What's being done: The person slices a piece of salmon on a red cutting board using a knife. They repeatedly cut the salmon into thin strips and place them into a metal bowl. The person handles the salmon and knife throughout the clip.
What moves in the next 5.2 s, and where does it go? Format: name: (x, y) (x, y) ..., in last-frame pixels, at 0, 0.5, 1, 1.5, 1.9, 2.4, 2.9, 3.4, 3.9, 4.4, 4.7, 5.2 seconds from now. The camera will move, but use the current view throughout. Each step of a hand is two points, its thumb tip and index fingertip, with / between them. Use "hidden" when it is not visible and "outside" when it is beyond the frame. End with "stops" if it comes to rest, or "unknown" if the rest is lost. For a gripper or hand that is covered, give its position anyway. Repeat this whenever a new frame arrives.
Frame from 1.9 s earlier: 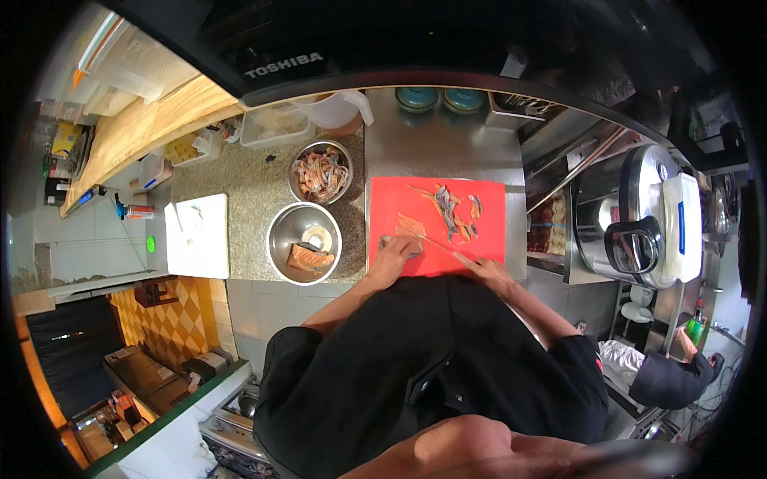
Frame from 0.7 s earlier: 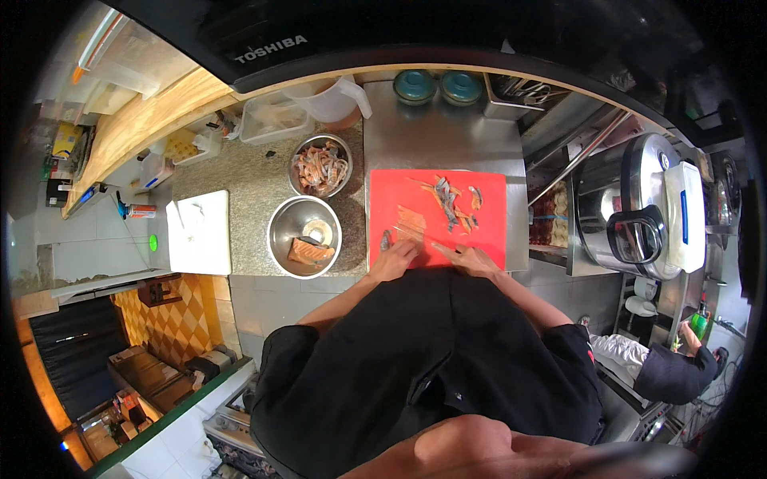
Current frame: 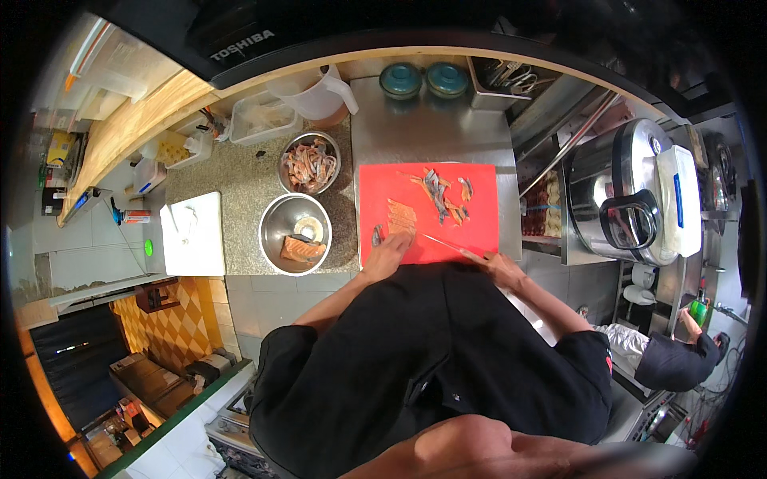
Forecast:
long kitchen knife: (457, 249) (419, 237) (420, 238) (405, 234) (460, 256) (424, 240) (432, 244) (438, 240) (454, 221) (424, 240) (440, 218) (448, 225)
salmon fillet piece: (400, 232) (399, 234) (401, 233) (398, 234) (401, 234) (400, 236) (402, 233) (399, 235) (387, 206) (395, 197) (380, 208) (389, 231)
left hand: (400, 255)/(409, 242) (400, 258)/(408, 245) (402, 256)/(408, 246) (398, 258)/(406, 247) (399, 260)/(409, 242) (400, 263)/(407, 245) (404, 259)/(411, 241) (398, 259)/(407, 239) (392, 202)/(383, 197) (375, 183)/(369, 183) (380, 219)/(380, 218) (404, 254)/(409, 234)
right hand: (481, 270)/(461, 249) (445, 254)/(422, 238) (447, 253)/(424, 238) (436, 254)/(414, 235) (483, 276)/(465, 257) (446, 257)/(429, 239) (451, 261)/(434, 242) (457, 261)/(443, 239) (468, 248)/(463, 225) (437, 252)/(426, 233) (446, 243)/(442, 222) (461, 246)/(453, 223)

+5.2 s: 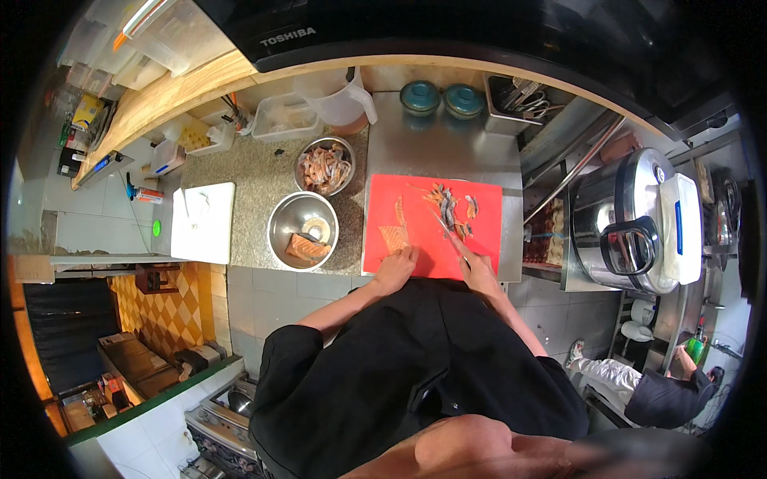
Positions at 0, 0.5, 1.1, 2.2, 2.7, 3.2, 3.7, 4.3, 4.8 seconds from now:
long kitchen knife: (452, 238) (427, 235) (426, 236) (425, 235) (461, 239) (472, 248) (468, 244) (467, 245) (468, 239)
salmon fillet piece: (394, 239) (395, 238) (393, 233) (393, 236) (382, 230) (390, 204) (397, 219) (401, 237) (402, 231)
left hand: (406, 264)/(413, 245) (395, 264)/(403, 251) (400, 253)/(407, 244) (389, 257)/(393, 252) (385, 232)/(384, 232) (393, 222)/(397, 209) (399, 252)/(403, 239) (406, 229)/(404, 204) (399, 210)/(386, 203)
right hand: (462, 260)/(456, 237) (447, 256)/(435, 237) (447, 253)/(432, 235) (443, 256)/(430, 235) (469, 268)/(465, 245) (481, 272)/(478, 253) (477, 268)/(474, 244) stops

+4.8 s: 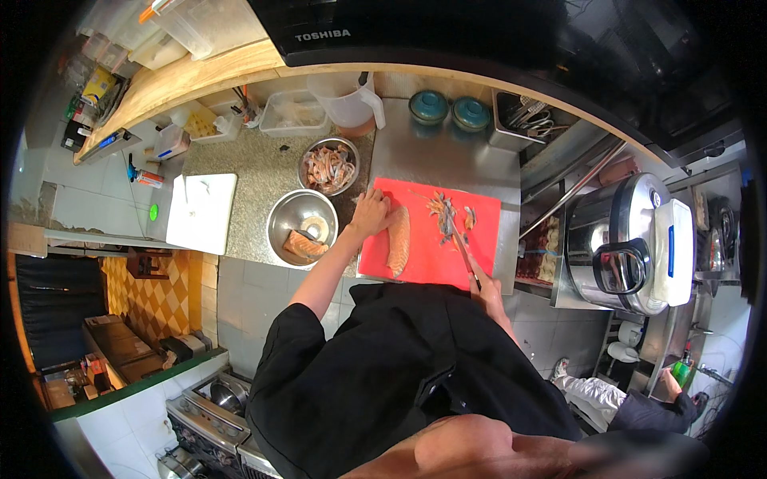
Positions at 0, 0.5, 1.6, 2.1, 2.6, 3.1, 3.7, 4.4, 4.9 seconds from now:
long kitchen knife: (463, 249) (465, 250) (460, 264) (459, 268) (422, 248) (408, 243) (407, 241) (449, 263) (410, 249)
salmon fillet piece: (398, 237) (398, 236) (398, 233) (393, 255) (393, 245) (394, 246) (393, 245) (394, 250) (392, 254)
left hand: (396, 216)/(384, 208) (396, 215)/(393, 207) (405, 254)/(391, 253) (391, 274)/(388, 283) (393, 261)/(391, 255) (397, 257)/(398, 245) (395, 258)/(399, 245) stops
right hand: (472, 278)/(472, 256) (473, 278)/(474, 255) (467, 285)/(467, 264) (464, 286)/(463, 264) (436, 266)/(422, 245) (432, 260)/(415, 244) (431, 259)/(413, 242) (472, 288)/(453, 267) (433, 269)/(417, 250)

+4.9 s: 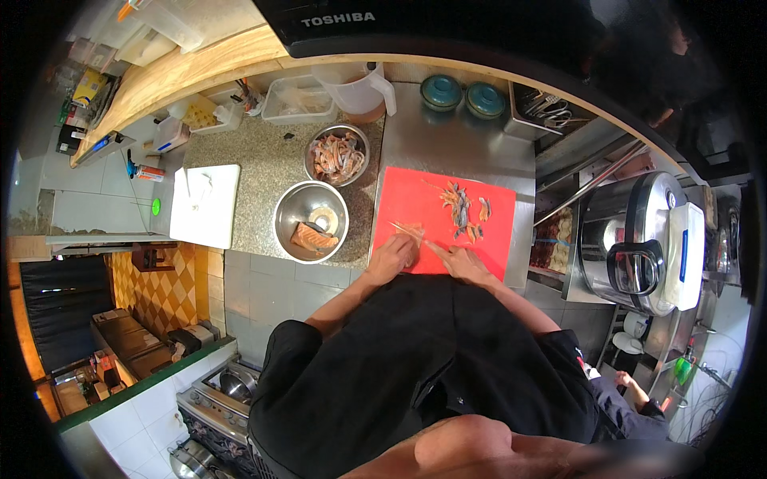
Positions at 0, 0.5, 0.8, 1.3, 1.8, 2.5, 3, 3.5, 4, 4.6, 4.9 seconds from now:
long kitchen knife: (423, 239) (464, 262) (425, 246) (463, 267) (416, 248) (420, 254) (459, 272) (433, 261) (439, 248) (450, 249) (468, 238)
salmon fillet piece: (405, 244) (407, 243) (406, 247) (407, 247) (406, 250) (405, 252) (407, 248) (406, 253) (386, 254) (403, 203) (408, 228)
left hand: (407, 254)/(412, 242) (407, 256)/(412, 245) (408, 260)/(413, 251) (405, 261)/(412, 250) (408, 262)/(411, 256) (408, 264)/(410, 259) (411, 261)/(410, 257) (397, 275)/(407, 265) (380, 253)/(381, 247) (398, 213)/(407, 196) (408, 249)/(416, 233)
right hand: (446, 260)/(430, 241) (486, 286)/(469, 265) (450, 266)/(432, 248) (485, 288)/(467, 266) (442, 266)/(421, 246) (446, 277)/(428, 255) (482, 294)/(467, 274) (443, 279)/(431, 256) (446, 269)/(440, 245) (452, 267)/(451, 243) (470, 263)/(473, 240)

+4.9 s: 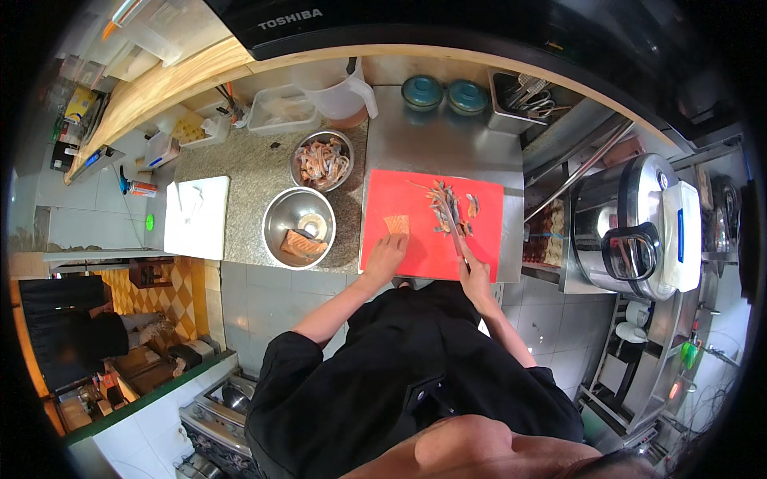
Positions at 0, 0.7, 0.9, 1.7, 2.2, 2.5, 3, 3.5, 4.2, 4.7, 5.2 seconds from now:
long kitchen knife: (458, 236) (461, 237) (456, 230) (482, 224) (483, 235) (463, 242) (439, 232) (463, 225) (439, 225) (416, 227) (437, 215)
salmon fillet piece: (397, 230) (397, 230) (397, 229) (398, 228) (395, 229) (405, 251) (407, 246) (404, 212) (404, 240) stops
left hand: (397, 252)/(405, 235) (405, 251)/(409, 239) (407, 245)/(409, 236) (392, 221)/(390, 222) (414, 244)/(412, 238) (409, 277)/(413, 271) (412, 259)/(419, 245) (403, 226)/(413, 215) (380, 215)/(373, 193) (404, 248)/(410, 235) (409, 240)/(394, 228)
right hand: (461, 261)/(462, 237) (466, 263)/(468, 242) (463, 260)/(464, 237) (491, 253)/(490, 231) (491, 260)/(489, 238) (479, 266)/(470, 247) (460, 256)/(451, 235) (473, 254)/(473, 230) (453, 253)/(446, 229) (446, 241)/(424, 228) (446, 238)/(437, 219)

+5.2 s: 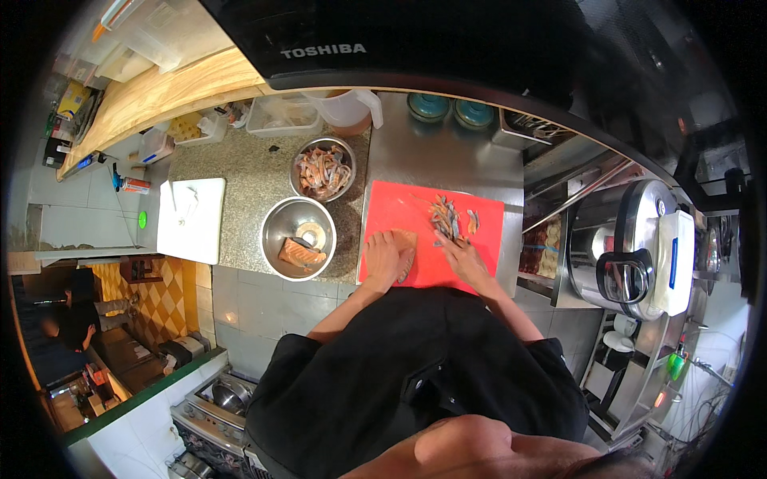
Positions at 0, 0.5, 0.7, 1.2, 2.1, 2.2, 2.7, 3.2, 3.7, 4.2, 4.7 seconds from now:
long kitchen knife: (437, 230) (455, 245) (463, 250) (456, 255) (415, 253) (415, 253) (409, 243) (427, 275) (406, 245) (415, 269) (419, 275)
left hand: (407, 252)/(393, 240) (402, 239)/(405, 242) (398, 243)/(403, 244) (397, 249)/(382, 227) (396, 255)/(402, 247) (396, 257)/(404, 248) (399, 255)/(404, 249) (394, 256)/(404, 250) (395, 258)/(401, 250) stops
right hand: (445, 252)/(437, 233) (460, 269)/(460, 247) (465, 274)/(467, 253) (458, 276)/(458, 255) (426, 284)/(422, 258) (425, 285)/(423, 258) (424, 277)/(421, 246) (435, 303)/(432, 277) (421, 281)/(417, 251) (424, 298)/(422, 271) (434, 305)/(429, 279)

